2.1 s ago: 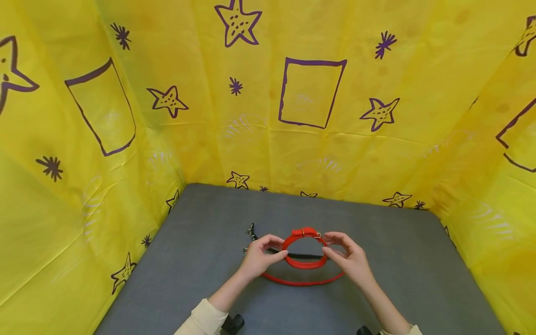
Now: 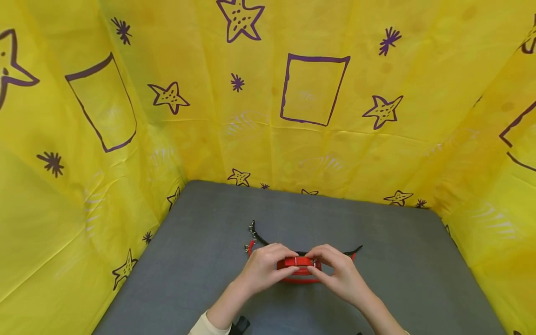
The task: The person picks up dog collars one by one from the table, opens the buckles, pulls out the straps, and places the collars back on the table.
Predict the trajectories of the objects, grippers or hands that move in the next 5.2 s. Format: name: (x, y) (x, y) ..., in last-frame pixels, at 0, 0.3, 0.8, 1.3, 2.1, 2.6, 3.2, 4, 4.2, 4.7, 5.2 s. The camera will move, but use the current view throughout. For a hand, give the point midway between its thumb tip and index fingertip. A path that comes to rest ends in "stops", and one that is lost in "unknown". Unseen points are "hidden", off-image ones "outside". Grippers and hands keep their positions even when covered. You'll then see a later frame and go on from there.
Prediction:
red dog collar: (301, 272) (300, 273) (299, 274) (298, 276) (298, 280) stops

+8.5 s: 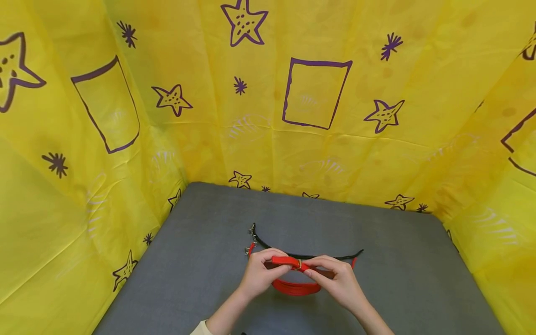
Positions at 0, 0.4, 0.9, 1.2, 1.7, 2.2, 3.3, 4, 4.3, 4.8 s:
red dog collar: (296, 290) (296, 290) (296, 289) (296, 291) (292, 302) (293, 302) (295, 306) (294, 308) (295, 307) (303, 300)
left hand: (289, 267) (288, 265) (283, 261) (283, 261) (285, 263) (286, 264) (286, 268) (263, 259) (253, 259) (242, 263)
right hand: (303, 272) (305, 271) (307, 270) (308, 271) (303, 273) (305, 274) (307, 276) (327, 270) (340, 272) (358, 281)

